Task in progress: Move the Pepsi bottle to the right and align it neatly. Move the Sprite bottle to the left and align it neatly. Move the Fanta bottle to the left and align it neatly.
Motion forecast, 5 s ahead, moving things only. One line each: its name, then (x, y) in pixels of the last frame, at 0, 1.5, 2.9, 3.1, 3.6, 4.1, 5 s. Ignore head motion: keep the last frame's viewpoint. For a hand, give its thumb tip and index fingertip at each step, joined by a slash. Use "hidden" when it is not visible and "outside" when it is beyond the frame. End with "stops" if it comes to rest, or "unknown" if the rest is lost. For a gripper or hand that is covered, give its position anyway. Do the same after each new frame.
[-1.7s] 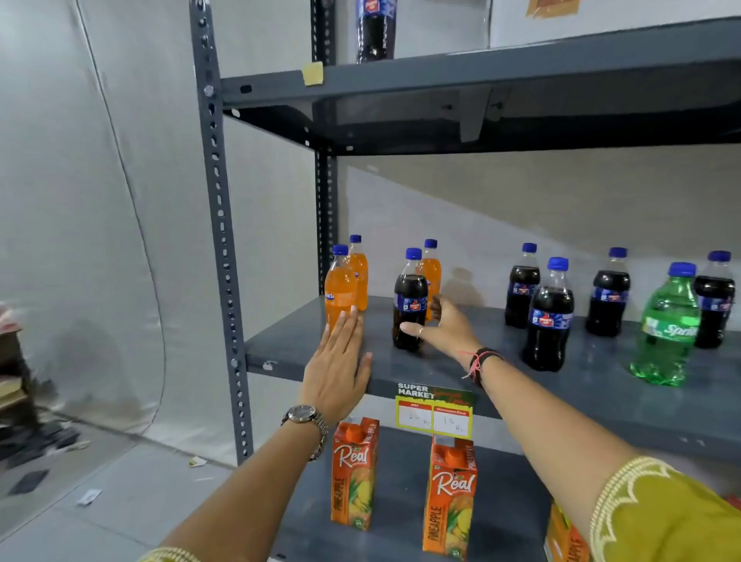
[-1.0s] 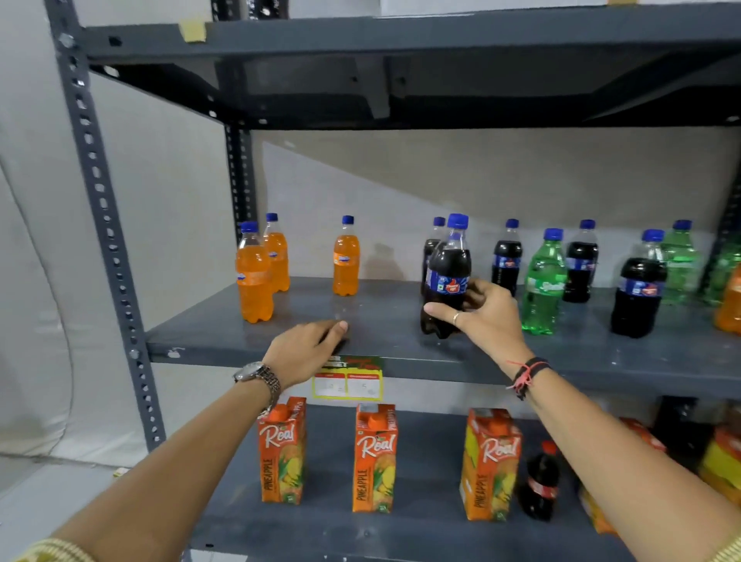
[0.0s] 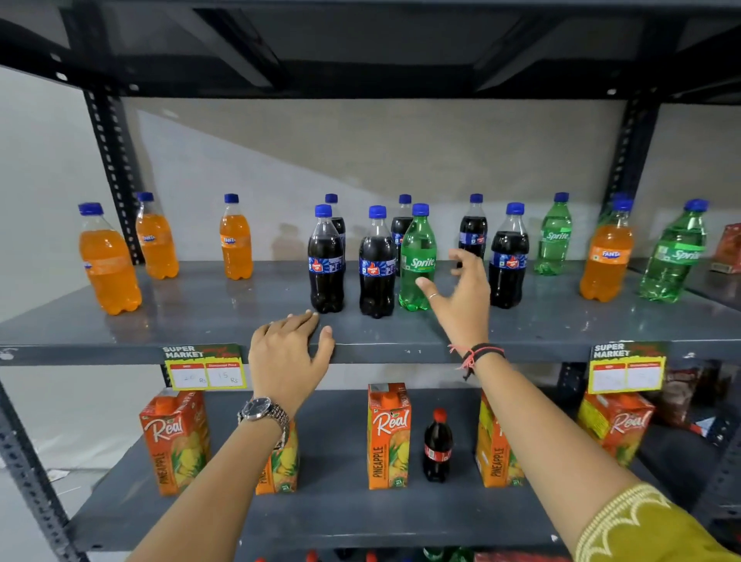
orange Fanta bottle: (607, 254) (607, 254) (271, 268) (224, 272) (201, 264) stops
left hand: (325, 331)/(315, 326) (489, 322)/(480, 321) (166, 326)/(177, 326) (120, 322)/(140, 311) (124, 301)/(110, 276) (122, 300)/(111, 280) (115, 300)/(97, 274)
right hand: (413, 280)/(445, 255) (620, 262)/(647, 248) (242, 294)/(261, 274) (197, 292)/(216, 274) (175, 296)/(202, 272) (178, 301)/(212, 277) (187, 300)/(220, 272)

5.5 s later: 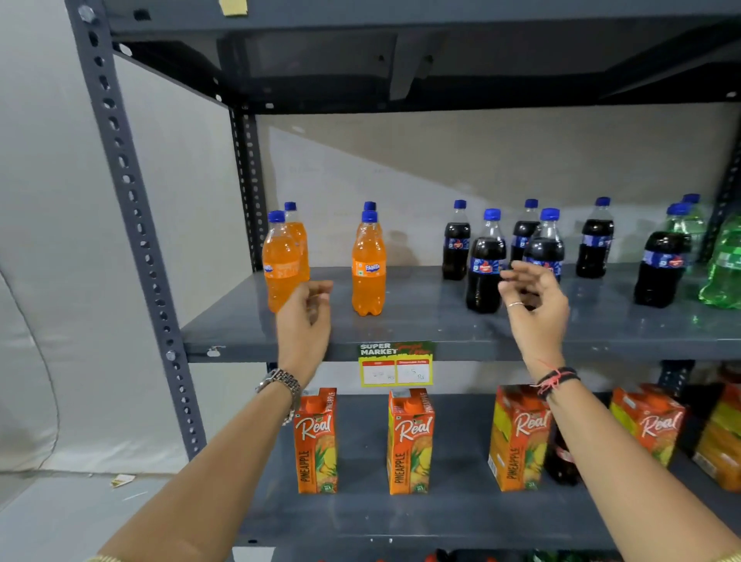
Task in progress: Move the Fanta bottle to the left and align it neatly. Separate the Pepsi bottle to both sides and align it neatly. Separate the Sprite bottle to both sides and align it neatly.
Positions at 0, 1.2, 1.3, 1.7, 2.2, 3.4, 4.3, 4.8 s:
dark cola bottle with blue cap: (544, 257) (576, 262) (576, 263) (574, 262) (574, 264) (581, 264) stops
dark cola bottle with blue cap: (486, 265) (485, 265) (484, 265) (483, 265) (481, 266) (508, 265) stops
dark cola bottle with blue cap: (662, 260) (662, 260) (662, 260) (662, 260) (662, 260) (673, 261) (676, 262) (683, 263)
green Sprite bottle: (727, 264) (727, 264) (727, 264) (727, 264) (727, 264) outside outside outside
left hand: (324, 293)/(329, 284) (505, 302)/(475, 287) (505, 302)/(475, 287) (504, 300)/(473, 285) (492, 285)/(457, 278) (703, 294)/(651, 281) (679, 296)/(642, 283) (671, 297)/(646, 282)
right hand: (501, 284)/(510, 264) (573, 299)/(584, 288) (571, 299)/(584, 289) (569, 297)/(581, 288) (575, 290)/(578, 287) outside/(740, 280) outside outside

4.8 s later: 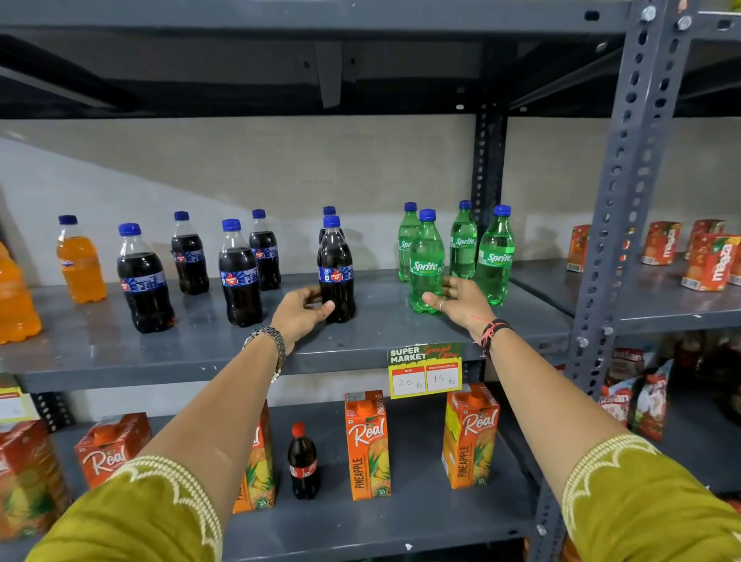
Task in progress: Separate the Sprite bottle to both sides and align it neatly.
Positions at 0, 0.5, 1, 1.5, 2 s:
left hand: (332, 307)/(327, 292) (331, 306)/(324, 288) (326, 301)/(311, 279) (358, 302)/(356, 293) (379, 325)/(373, 328)
right hand: (421, 298)/(433, 283) (423, 294)/(441, 278) (425, 295)/(442, 279) (483, 285)/(517, 270) (490, 289)/(508, 279)

